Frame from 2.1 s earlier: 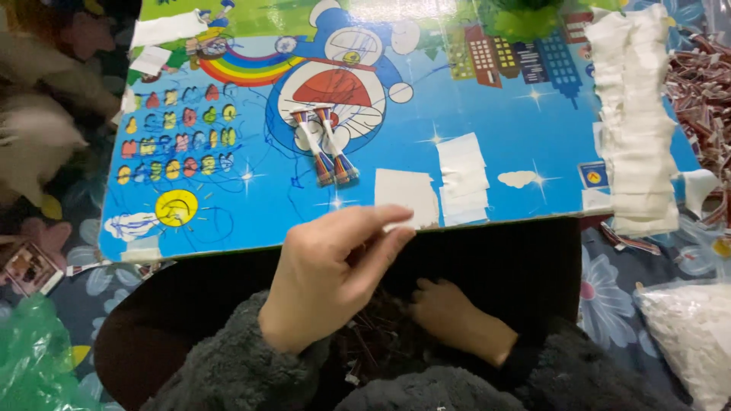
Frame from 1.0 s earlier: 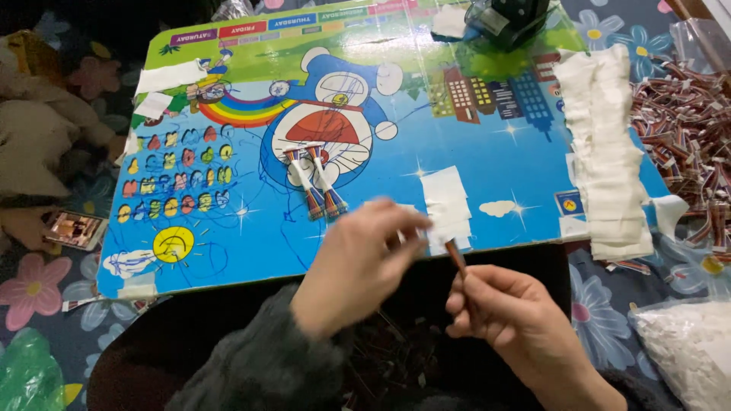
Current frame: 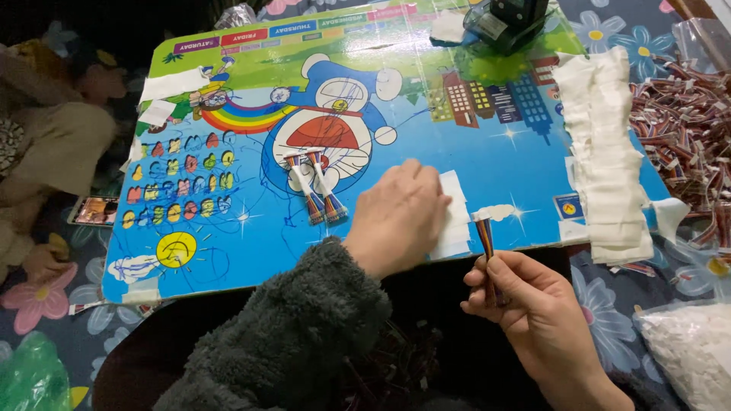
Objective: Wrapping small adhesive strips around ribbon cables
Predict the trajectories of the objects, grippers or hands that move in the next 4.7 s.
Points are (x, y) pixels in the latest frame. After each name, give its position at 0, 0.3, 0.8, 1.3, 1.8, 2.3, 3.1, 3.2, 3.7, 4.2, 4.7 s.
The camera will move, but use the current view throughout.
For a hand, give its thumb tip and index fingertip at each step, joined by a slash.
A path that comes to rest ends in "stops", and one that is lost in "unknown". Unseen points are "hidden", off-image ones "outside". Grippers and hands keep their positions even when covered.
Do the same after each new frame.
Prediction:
multicolored ribbon cable: (489, 258) (494, 256) (473, 237) (448, 209) (450, 218) (424, 225) (425, 236) (433, 235) (418, 264) (422, 275) (413, 270)
white adhesive strip: hidden (461, 246) (421, 246) (408, 227) (417, 243) (419, 241) (420, 233) (425, 232) (419, 258) (425, 273) (412, 269)
left hand: (450, 197)/(432, 200) (470, 266)/(450, 272) (428, 247)/(421, 207) (404, 222)/(397, 223) (412, 245)/(415, 243) (426, 227)/(413, 250) (410, 205)/(402, 245) (408, 229)/(406, 282) (419, 274)/(409, 278) (421, 291)/(423, 281) (408, 273)/(402, 274)
right hand: (495, 265)/(482, 264) (500, 260)/(486, 259) (482, 243)/(467, 246) (454, 219)/(445, 222) (456, 223)/(447, 226) (431, 238)/(422, 230) (435, 248)/(443, 249) (439, 246)/(443, 242) (428, 273)/(443, 279) (431, 281)/(425, 279) (424, 277)/(423, 269)

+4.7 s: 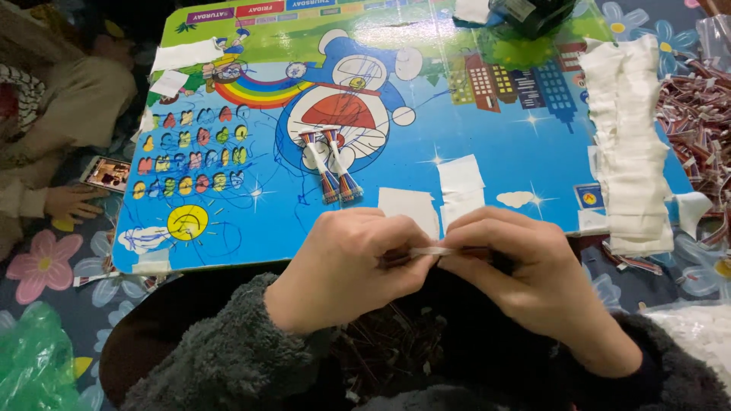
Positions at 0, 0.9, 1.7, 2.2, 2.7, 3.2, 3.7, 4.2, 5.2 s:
multicolored ribbon cable: (434, 251) (426, 244) (339, 170) stops
white adhesive strip: (432, 251) hidden (339, 170) stops
multicolored ribbon cable: hidden hidden (426, 297) (430, 278) (453, 274) (512, 198) (515, 198) (513, 201) (499, 236)
left hand: (430, 253)/(424, 254) (431, 255)/(439, 250) (395, 265)/(401, 246) (433, 236)/(442, 200) (457, 265)/(466, 266) (448, 208)/(434, 207) (451, 206)/(437, 203) (462, 211)/(440, 202) (456, 258)/(428, 242)
right hand: (444, 259)/(444, 251) (443, 246)/(429, 235) (448, 333)/(438, 310) (433, 286)/(428, 305) (458, 281)/(454, 296) (514, 208)/(502, 207) (516, 206)/(502, 207) (514, 207)/(504, 207) (511, 237)/(499, 243)

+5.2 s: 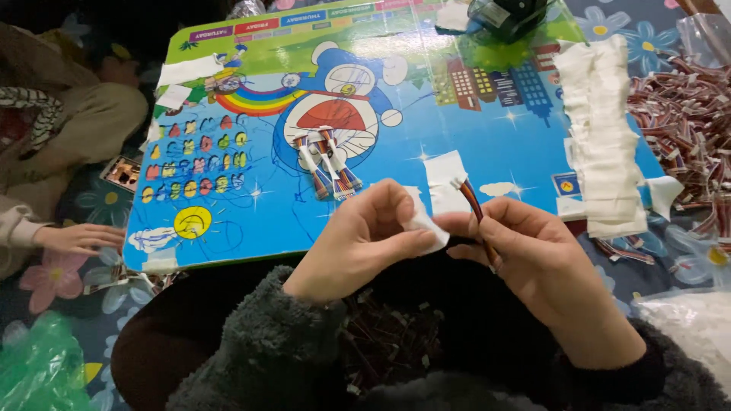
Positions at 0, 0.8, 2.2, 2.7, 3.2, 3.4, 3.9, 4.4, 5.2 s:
multicolored ribbon cable: (477, 221) (463, 222) (439, 240) (432, 251) (429, 252) (425, 254) (421, 256) (426, 256) (332, 179)
white adhesive strip: (424, 223) (428, 237) (435, 233) (426, 239) (426, 252) (422, 252) (417, 254) (424, 255) (357, 201)
left hand: (434, 239)/(409, 226) (425, 234)/(419, 244) (428, 245)/(427, 263) (425, 256)/(421, 259) (427, 281)/(431, 259) (421, 258)/(413, 259) (420, 254)/(409, 256) (429, 255)/(396, 259) (336, 194)/(331, 166)
right hand: (488, 222)/(477, 228) (466, 228)/(460, 227) (447, 251)/(450, 251) (441, 258)/(448, 262) (442, 253)/(441, 254) (435, 263)/(433, 253) (439, 258)/(432, 256) (433, 258)/(427, 259) (353, 301)/(346, 286)

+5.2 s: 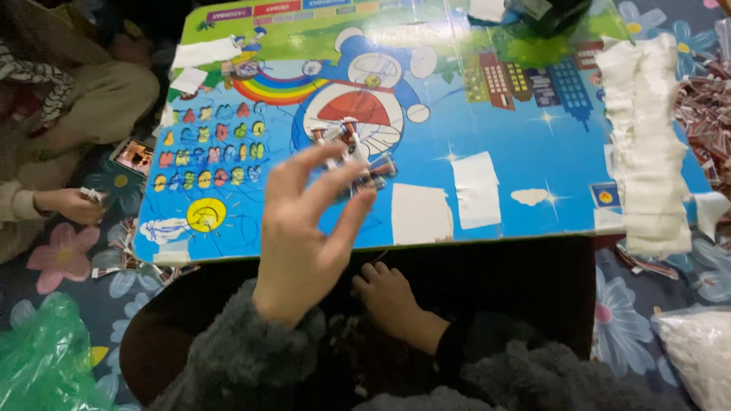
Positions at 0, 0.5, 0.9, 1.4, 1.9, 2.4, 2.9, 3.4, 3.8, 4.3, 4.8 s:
white adhesive strip: (392, 204) (358, 175) stops
multicolored ribbon cable: hidden (413, 296) (450, 260) (506, 212) (529, 167) (537, 164) (542, 161) (520, 166) (520, 182) (474, 207) (459, 215)
white adhesive strip: hidden hidden hidden hidden hidden hidden hidden (483, 175) (460, 194) (464, 231) (452, 231)
left hand: (369, 193)/(364, 163) (424, 279)/(427, 263) (450, 219)/(453, 209) (462, 203)/(473, 193) (456, 187)/(460, 193) (466, 183)/(468, 194) (462, 182)/(469, 185) (482, 176)/(476, 173) (455, 185)/(465, 202) (483, 220)/(465, 234) (474, 215)/(455, 232)
right hand: (366, 299)/(359, 283) (425, 273)/(429, 262) (463, 261)/(441, 263) (511, 215)/(495, 226) (533, 172)/(520, 176) (540, 171)/(524, 176) (542, 167)/(529, 178) (523, 173)/(507, 183) (529, 192)/(512, 193) (480, 218)/(467, 218) (467, 230)/(451, 220)

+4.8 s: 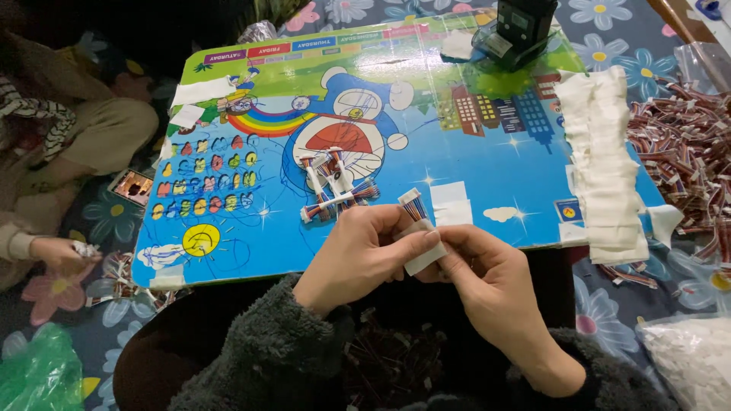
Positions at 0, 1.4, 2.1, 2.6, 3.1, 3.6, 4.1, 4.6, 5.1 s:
multicolored ribbon cable: (427, 234) (416, 276) (413, 275) (424, 262) (326, 221) (327, 217) stops
white adhesive strip: (421, 249) (421, 272) (412, 275) (424, 262) (386, 242) (355, 226) (328, 212) stops
multicolored ribbon cable: hidden hidden hidden hidden hidden hidden (423, 270) (424, 282) (442, 284)
left hand: (437, 234)/(424, 250) (421, 316)/(398, 291) (412, 278)/(399, 285) (431, 290)/(439, 238) (350, 196)/(327, 232) (358, 221)/(347, 171) (399, 271)/(414, 259) (415, 257)/(428, 235) (450, 281)/(451, 284)
right hand: (435, 247)/(422, 239) (432, 272)/(428, 270) (435, 281)/(419, 269) (446, 255)/(441, 260) (395, 350)/(389, 318) (392, 356)/(400, 349) (472, 281)/(472, 288) (435, 288)/(412, 306) (452, 297)/(433, 305)

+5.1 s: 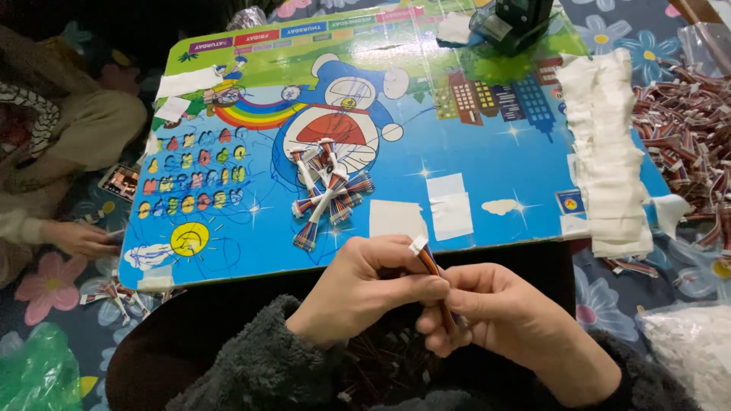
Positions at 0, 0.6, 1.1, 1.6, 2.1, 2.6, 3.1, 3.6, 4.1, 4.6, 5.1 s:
multicolored ribbon cable: (439, 285) (481, 184) (485, 174) (490, 172) (520, 158) (516, 161) (516, 165) (513, 165) (499, 170) (476, 207) (460, 213)
white adhesive strip: hidden hidden hidden hidden hidden hidden hidden hidden (461, 248) (427, 233) (423, 246)
left hand: (446, 284)/(447, 286) (434, 202)/(426, 197) (430, 193)/(427, 198) (435, 204)/(430, 205) (465, 194)/(460, 195) (468, 193)/(462, 197) (464, 198)/(460, 195) (467, 208)/(458, 213) (442, 230)/(437, 216) (455, 242)/(418, 131) (431, 245)/(428, 246)
right hand: (449, 298)/(429, 306) (485, 192)/(473, 194) (487, 178)/(478, 181) (494, 179)/(485, 182) (520, 165)/(508, 172) (517, 168)/(506, 173) (518, 171)/(510, 173) (515, 173)/(508, 174) (501, 177)/(492, 180) (484, 220)/(475, 216) (461, 224)/(450, 225)

